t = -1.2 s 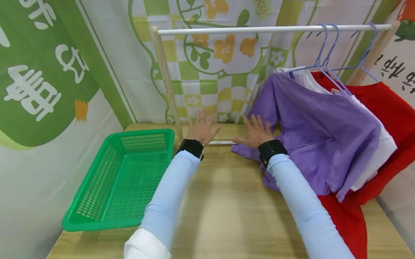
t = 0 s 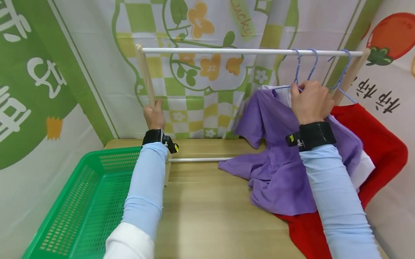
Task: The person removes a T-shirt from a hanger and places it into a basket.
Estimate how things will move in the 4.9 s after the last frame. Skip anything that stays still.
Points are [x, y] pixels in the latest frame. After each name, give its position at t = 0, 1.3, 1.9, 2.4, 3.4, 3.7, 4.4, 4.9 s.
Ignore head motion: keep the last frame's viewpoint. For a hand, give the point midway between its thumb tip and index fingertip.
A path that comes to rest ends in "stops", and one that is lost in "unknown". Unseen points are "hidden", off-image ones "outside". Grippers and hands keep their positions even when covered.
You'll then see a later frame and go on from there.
purple T-shirt: [292, 147] [265, 177] [260, 175] [262, 174] [250, 179] [246, 183] [239, 179] [241, 180]
blue wire hanger: [296, 91] [242, 152] [254, 151] [265, 151] [235, 144] [229, 114] [227, 90] [228, 100]
left hand: [157, 106] [154, 112] [217, 156] [207, 154] [237, 180] [244, 189] [253, 200] [246, 195]
right hand: [289, 87] [237, 150] [250, 148] [263, 145] [231, 138] [223, 105] [224, 76] [219, 83]

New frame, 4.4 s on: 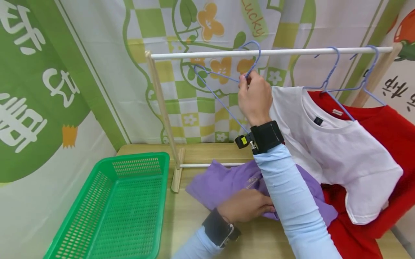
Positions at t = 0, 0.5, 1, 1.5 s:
purple T-shirt: [253, 186] [254, 187] [255, 186] [270, 189]
blue wire hanger: [239, 94] [240, 103] stops
left hand: [269, 209] [261, 204] [241, 185] [243, 189]
right hand: [235, 79] [230, 86] [246, 160] [251, 192]

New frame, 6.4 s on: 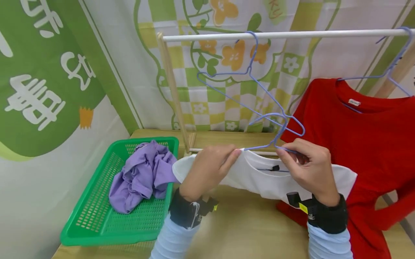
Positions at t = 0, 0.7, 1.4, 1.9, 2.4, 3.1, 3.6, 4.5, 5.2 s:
white T-shirt: [263, 176] [272, 171] [271, 171] [290, 184] [273, 187] [264, 193] [261, 194] [260, 192] [270, 190]
blue wire hanger: [272, 151] [297, 144] [294, 142] [242, 119] [220, 103] [246, 86] [238, 98] [234, 92] [234, 92]
left hand: [231, 154] [227, 152] [238, 158] [267, 185] [272, 196] [258, 179] [252, 180] stops
right hand: [272, 151] [299, 142] [305, 135] [248, 114] [220, 93] [239, 77] [235, 88] [240, 95] [261, 184]

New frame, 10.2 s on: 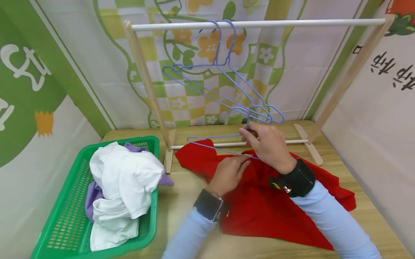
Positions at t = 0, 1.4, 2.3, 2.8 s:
red T-shirt: [272, 198] [272, 198] [258, 195] [268, 199]
blue wire hanger: [241, 142] [194, 102] [198, 85] [198, 85]
left hand: [244, 161] [252, 184] [217, 156] [239, 181]
right hand: [236, 134] [183, 85] [192, 75] [269, 190]

